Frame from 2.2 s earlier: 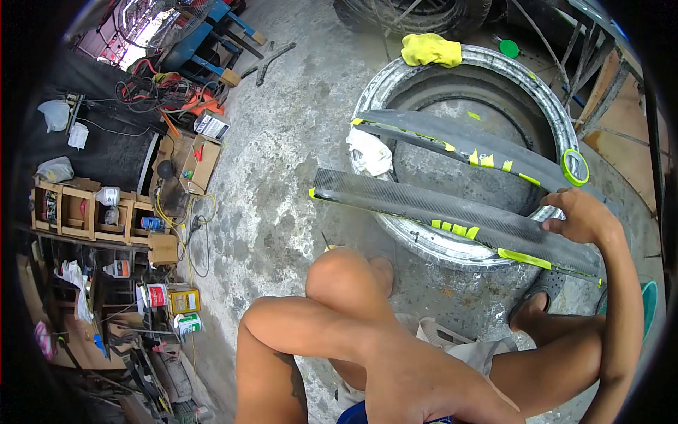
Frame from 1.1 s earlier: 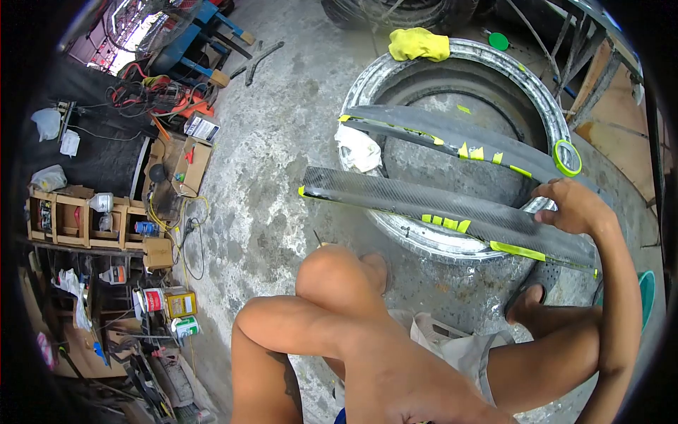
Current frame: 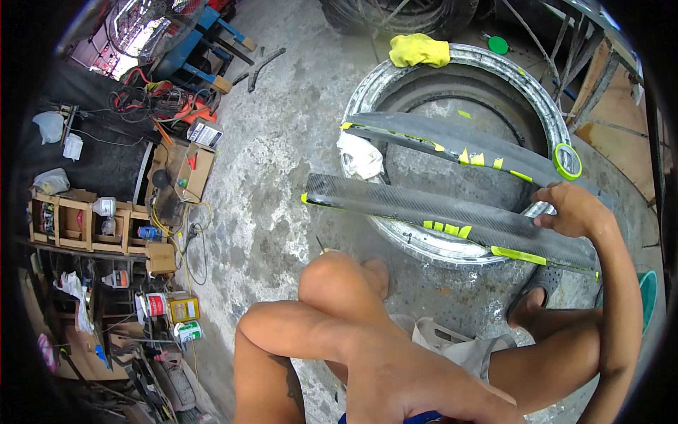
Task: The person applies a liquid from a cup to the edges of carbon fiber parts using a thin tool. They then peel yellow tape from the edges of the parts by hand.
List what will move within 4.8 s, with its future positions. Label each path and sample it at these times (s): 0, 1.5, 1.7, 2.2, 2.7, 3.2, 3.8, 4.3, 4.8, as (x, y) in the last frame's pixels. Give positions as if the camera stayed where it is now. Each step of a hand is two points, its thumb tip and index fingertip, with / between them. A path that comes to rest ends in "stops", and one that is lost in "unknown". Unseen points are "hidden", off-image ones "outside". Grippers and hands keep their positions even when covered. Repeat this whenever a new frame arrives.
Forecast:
paper cup of amber resin: (326, 252) (326, 252) (326, 252) (326, 252) (328, 258) (326, 259) (310, 267) (301, 298) (333, 348)
thin metal blade with yellow-taped handle: (320, 245) (320, 245) (320, 245) (320, 245) (321, 253) (325, 261) (304, 261) (287, 300) (310, 406)
left hand: outside outside (304, 319)/(300, 299) (322, 294)/(318, 293) (342, 255)/(312, 258) (337, 255)/(317, 257) (322, 269)/(295, 261) (330, 307)/(270, 275) (370, 350)/(279, 306)
right hand: (542, 221)/(541, 199) (539, 213)/(535, 192) (554, 186)/(549, 164) (594, 261)/(598, 255) (579, 285)/(583, 271) (580, 284)/(584, 270) (522, 272)/(519, 254) (339, 368)/(295, 349) outside/(357, 421)

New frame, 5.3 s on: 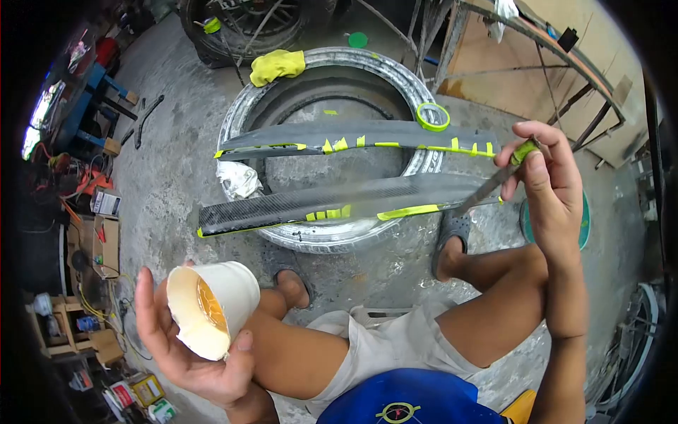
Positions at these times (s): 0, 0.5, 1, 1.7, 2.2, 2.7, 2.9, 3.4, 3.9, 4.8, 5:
paper cup of amber resin: (212, 307) (228, 279) (165, 295) (203, 182) (207, 191) (217, 186) (223, 178) (224, 172) (222, 166) (212, 182) (210, 183)
thin metal blade with yellow-taped handle: (496, 179) (504, 169) (415, 120) (220, 135) (225, 143) (221, 142) (213, 157) (226, 146) (242, 134) (231, 135) (229, 137)
left hand: (245, 327)/(137, 270) (251, 294)/(176, 253) (184, 307)/(123, 271) (212, 189)/(187, 171) (216, 196)/(189, 180) (222, 196)/(195, 174) (224, 193)/(203, 162) (225, 188)/(206, 156) (225, 176)/(204, 154) (217, 190)/(195, 172) (217, 190)/(194, 174)
right hand: (536, 149)/(518, 121) (521, 154)/(517, 135) (441, 113)/(430, 98) (230, 134)/(225, 129) (239, 144)/(231, 140) (233, 143)/(224, 140) (228, 156)/(221, 152) (233, 134)/(231, 131) (252, 116)/(247, 117) (240, 131)/(238, 127) (240, 134)/(237, 129)

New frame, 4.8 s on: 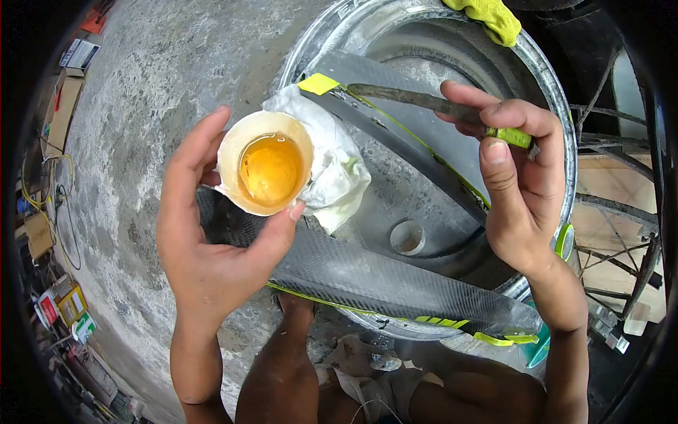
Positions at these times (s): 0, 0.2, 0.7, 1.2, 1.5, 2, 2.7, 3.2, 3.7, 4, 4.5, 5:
paper cup of amber resin: (266, 163) (262, 166) (265, 170) (270, 171) (271, 172) (274, 172) (276, 174) (297, 173) (317, 178) (319, 177) (308, 155) (279, 165)
thin metal blade with yellow-taped handle: (445, 106) (438, 106) (434, 104) (433, 105) (428, 108) (433, 116) (439, 130) (446, 140) (406, 185) (424, 180) (458, 130) (458, 137)
left hand: (277, 202)/(221, 110) (276, 205)/(217, 115) (279, 209)/(218, 117) (282, 209)/(223, 119) (284, 210)/(225, 121) (286, 210)/(228, 122) (286, 212)/(231, 123) (297, 209)/(252, 117) (300, 213)/(276, 115) (300, 210)/(276, 115) (310, 196)/(265, 102) (291, 201)/(237, 117)
right hand: (493, 142)/(486, 111) (485, 146)/(482, 114) (475, 150)/(476, 118) (479, 156)/(481, 123) (469, 154)/(471, 122) (467, 167)/(476, 137) (470, 181)/(481, 161) (487, 196)/(490, 193) (446, 238)/(454, 235) (457, 237)/(467, 215) (502, 183)/(511, 150) (486, 190)/(496, 169)

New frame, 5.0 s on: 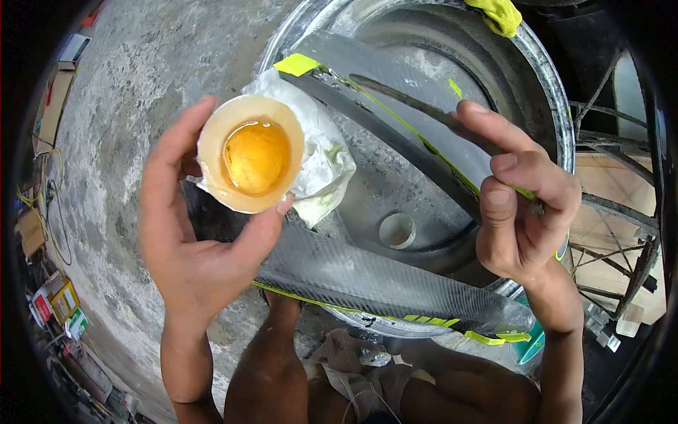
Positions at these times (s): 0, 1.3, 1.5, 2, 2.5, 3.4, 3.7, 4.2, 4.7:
paper cup of amber resin: (251, 154) hidden hidden (272, 170) (283, 162) (243, 131) (237, 142) (242, 148) (237, 165)
thin metal blade with yellow-taped handle: (452, 123) (416, 107) (416, 108) (391, 197) (430, 161) (424, 103) (436, 124) (450, 127) (517, 173)
right hand: (484, 185)/(497, 160) (451, 176)/(464, 149) (453, 173)/(463, 148) (454, 278)/(470, 280) (493, 237)/(510, 207) (468, 163)/(479, 128) (471, 186)/(486, 161) (477, 194)/(490, 169) (544, 234)/(555, 219)

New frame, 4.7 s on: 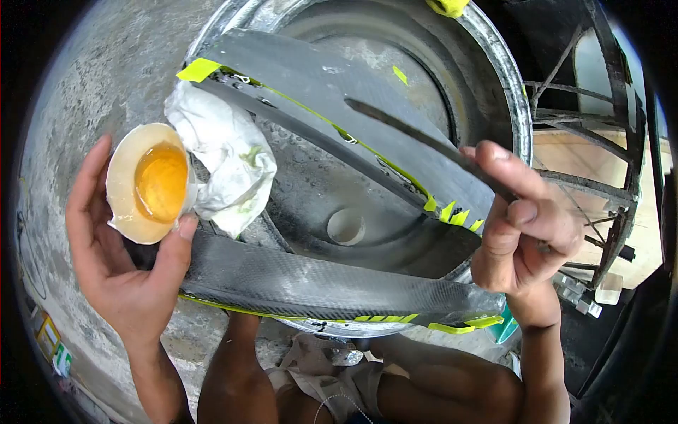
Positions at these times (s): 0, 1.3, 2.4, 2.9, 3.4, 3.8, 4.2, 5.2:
paper cup of amber resin: (151, 183) (162, 187) (354, 232) (381, 229) (363, 212) (336, 211) (335, 215) (313, 242)
thin metal blade with yellow-taped handle: (450, 154) (449, 207) (453, 264) (463, 243) (452, 207) (445, 203) (445, 201) (444, 208)
left hand: (169, 213)/(102, 143) (175, 215)/(110, 147) (318, 263)/(334, 155) (347, 264)/(376, 156) (344, 250)/(337, 130) (333, 250)/(299, 135) (333, 253)/(297, 140) (320, 280)/(266, 170)
right hand: (492, 223)/(504, 204) (470, 244)/(481, 249) (497, 319)/(518, 310) (497, 291)/(516, 284) (481, 250)/(489, 251) (480, 249)/(491, 249) (476, 247)/(489, 244) (466, 258)/(474, 250)

